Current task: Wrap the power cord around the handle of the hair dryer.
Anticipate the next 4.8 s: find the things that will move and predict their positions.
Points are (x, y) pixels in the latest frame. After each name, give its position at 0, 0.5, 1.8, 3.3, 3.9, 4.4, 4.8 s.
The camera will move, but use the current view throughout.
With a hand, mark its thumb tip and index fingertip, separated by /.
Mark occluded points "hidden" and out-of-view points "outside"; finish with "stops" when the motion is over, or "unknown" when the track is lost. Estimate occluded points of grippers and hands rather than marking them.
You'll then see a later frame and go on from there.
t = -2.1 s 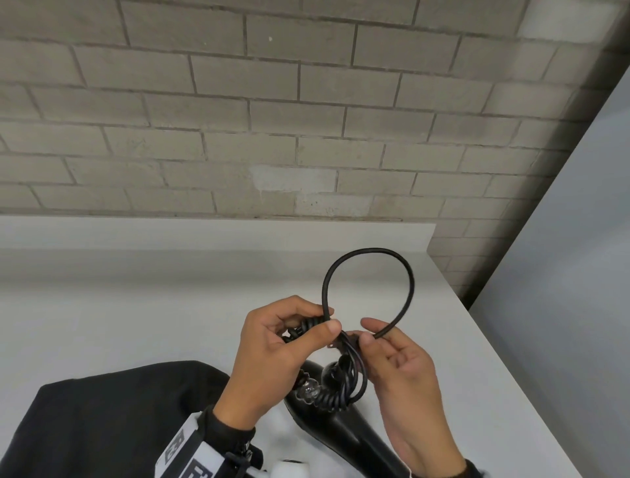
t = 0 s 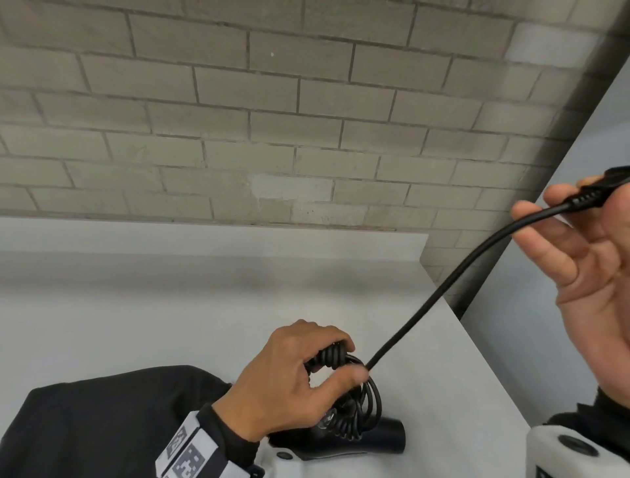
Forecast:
black hair dryer: (330, 439) (333, 446) (326, 440) (326, 446) (341, 456) stops
black power cord with plug: (352, 389) (351, 390) (343, 376) (340, 377) (346, 386) (344, 390) (346, 392)
left hand: (365, 367)/(354, 357) (358, 347)/(327, 366) (351, 338)/(345, 355) (350, 337)/(358, 324) (364, 377)/(354, 336) (360, 363)/(338, 366) (362, 362)/(336, 370)
right hand: (613, 197)/(563, 194) (612, 137)/(573, 146) (336, 353)/(326, 348) (484, 272)/(462, 262) (504, 200)/(473, 216) (459, 236)/(451, 245) (389, 314)/(388, 293)

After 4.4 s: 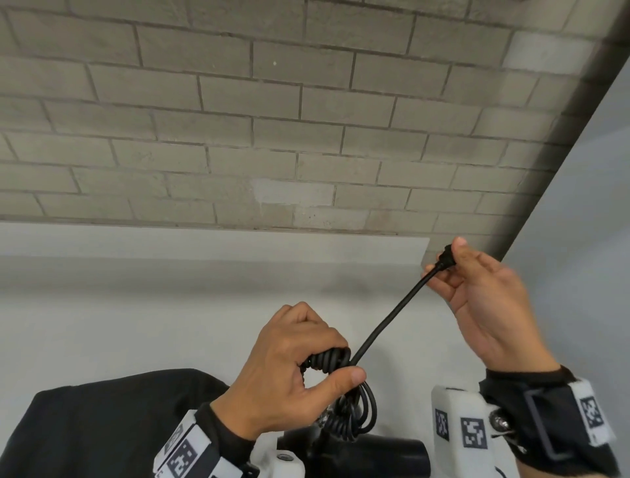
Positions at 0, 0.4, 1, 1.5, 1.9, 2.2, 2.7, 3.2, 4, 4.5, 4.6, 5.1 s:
black hair dryer: (345, 456) (341, 458) (343, 456) (327, 455) (320, 449) (330, 445) (326, 447) (342, 464) (339, 450) (341, 453) stops
black power cord with plug: (346, 392) (348, 394) (345, 383) (342, 373) (348, 372) (342, 366) (342, 374) (345, 396) (363, 380) (361, 391) (360, 398) (355, 394)
left hand: (362, 364)/(341, 368) (364, 363)/(339, 372) (357, 345)/(344, 359) (353, 337)/(341, 354) (360, 338)/(344, 358) (354, 336)/(335, 350) (356, 353)/(338, 353) (369, 372)/(359, 373) (375, 354)/(367, 323) (371, 369)/(368, 352) (373, 383)/(369, 365) (374, 393)/(361, 375)
right hand: (459, 240)/(451, 249) (390, 316)/(389, 296) (341, 355)/(328, 358) (320, 415)/(351, 351) (329, 384)/(346, 358) (347, 378)/(367, 355) (332, 406)/(358, 380) (347, 401)/(376, 382) (421, 322)/(404, 327) (439, 293)/(430, 306) (447, 280)/(438, 297) (463, 250)/(450, 275)

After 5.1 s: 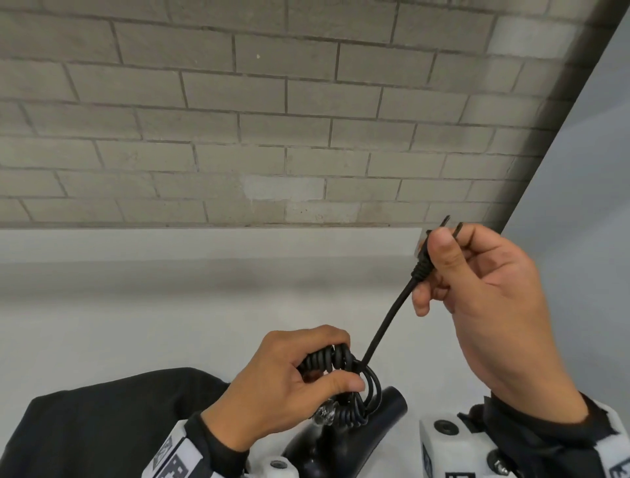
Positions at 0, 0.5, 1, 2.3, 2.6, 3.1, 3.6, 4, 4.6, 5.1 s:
black hair dryer: (337, 443) (341, 445) (343, 448) (333, 446) (321, 452) (321, 444) (328, 437) (334, 438) (335, 435) (329, 436)
black power cord with plug: (345, 382) (352, 386) (350, 390) (335, 369) (345, 370) (326, 354) (333, 359) (338, 364) (347, 362) (345, 362)
left hand: (364, 380)/(352, 364) (359, 362)/(347, 365) (365, 370)/(342, 369) (349, 344)/(332, 358) (360, 345)/(341, 359) (339, 331)/(320, 359) (344, 333)/(336, 307) (355, 357)/(356, 322) (364, 358)/(351, 345) (348, 334)/(351, 328)
right hand: (444, 235)/(434, 261) (449, 226)/(429, 249) (411, 254)/(418, 248) (354, 405)/(342, 337) (311, 403)/(358, 345) (328, 366)/(334, 331) (377, 348)/(372, 331) (386, 308)/(377, 311) (389, 280)/(366, 306) (388, 335)/(377, 316)

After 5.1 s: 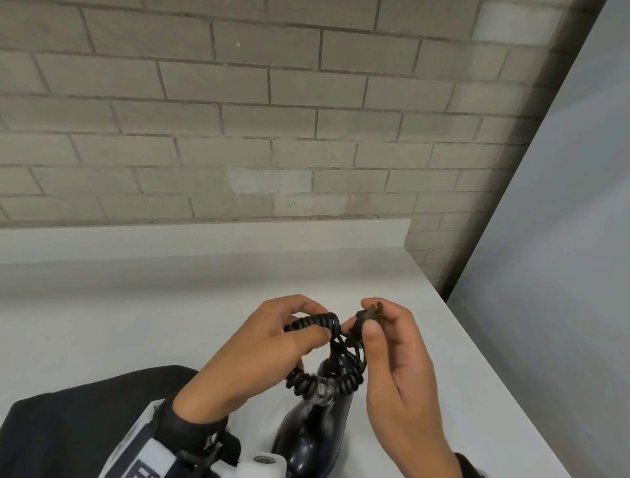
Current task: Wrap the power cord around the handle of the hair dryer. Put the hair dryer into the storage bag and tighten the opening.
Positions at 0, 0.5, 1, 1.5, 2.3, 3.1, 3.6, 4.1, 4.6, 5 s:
black hair dryer: (315, 429) (320, 421) (332, 453) (304, 444) (279, 391) (279, 391) (302, 354) (352, 304) (307, 361) (303, 397)
black power cord with plug: (330, 355) (361, 341) (384, 332) (416, 380) (396, 402) (423, 455) (408, 459) (387, 464) (376, 459) (368, 455)
black drawstring storage bag: (79, 424) (79, 424) (79, 424) (79, 424) (79, 424) (82, 457) (87, 451) (195, 390) (194, 344) (207, 352)
left hand: (332, 327)/(335, 320) (359, 356)/(358, 318) (369, 336)/(383, 327) (400, 362)/(389, 374) (384, 400)/(390, 378) (224, 408)/(192, 404) (199, 396)/(215, 391) (246, 332)/(264, 318) (284, 307)/(297, 296) (309, 318)/(320, 314)
right hand: (371, 326)/(360, 307) (392, 335)/(378, 327) (413, 338)/(384, 337) (436, 396)/(422, 366) (396, 421)/(382, 382) (336, 444)/(350, 422) (348, 409)/(340, 384) (388, 406)/(353, 378) (342, 450)/(321, 433) (315, 430)/(307, 441)

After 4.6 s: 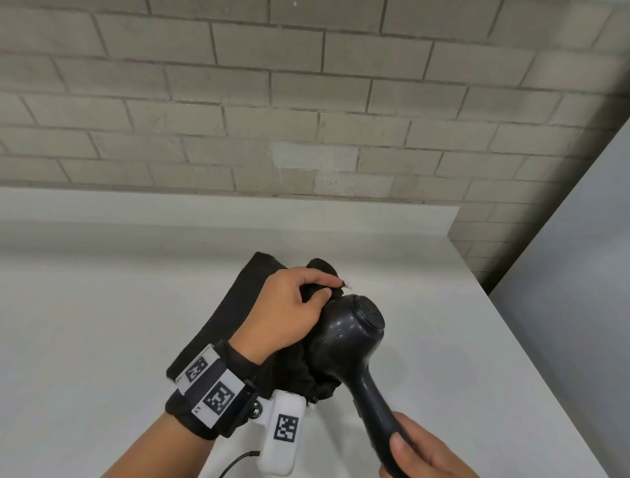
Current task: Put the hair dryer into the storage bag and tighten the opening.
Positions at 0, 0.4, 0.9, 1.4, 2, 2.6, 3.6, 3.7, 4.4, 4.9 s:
black hair dryer: (349, 345) (343, 380) (370, 386) (360, 362) hidden hidden hidden hidden hidden hidden
black power cord with plug: (422, 455) (413, 450) (402, 443) (359, 423) hidden hidden hidden hidden hidden hidden
black drawstring storage bag: (256, 320) (277, 331) (305, 337) (304, 337) (312, 332) (317, 335) (319, 344) (322, 343) (319, 346) (325, 344)
left hand: (329, 288)/(343, 278) (357, 302)/(368, 299) (330, 363)/(362, 318) (310, 407)/(298, 406) (351, 416)/(346, 414) (344, 449)/(354, 427) (306, 449)/(296, 451) (298, 434)/(285, 443) (208, 430)/(201, 445) (302, 358)/(295, 371)
right hand: (385, 440)/(359, 417) (356, 415)/(344, 423) (381, 381)/(350, 389) (351, 430)/(345, 372) (318, 357)/(314, 371) (321, 406)/(318, 397) (370, 408)/(379, 411) (383, 417)/(390, 414) (459, 458)/(462, 454) (355, 357)/(361, 349)

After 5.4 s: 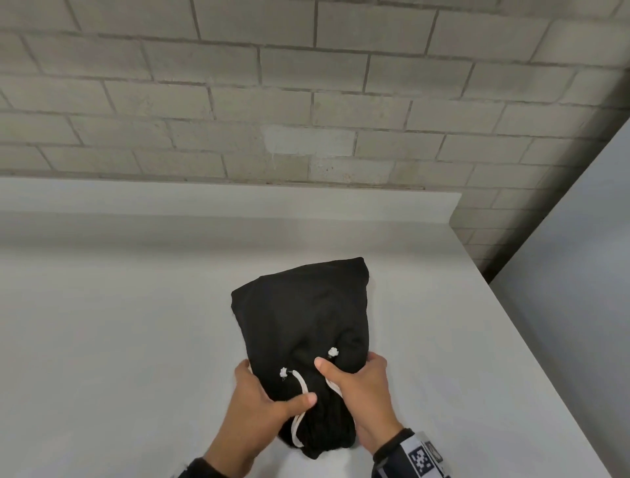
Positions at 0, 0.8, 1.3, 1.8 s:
black drawstring storage bag: (305, 340) (261, 272) (238, 249) (232, 246)
left hand: (315, 401)/(269, 366) (253, 318)/(251, 288) (228, 281)/(222, 255) (215, 268)/(183, 257)
right hand: (314, 363)/(345, 353) (259, 292)/(263, 281) (235, 259)/(242, 254) (244, 257)/(269, 258)

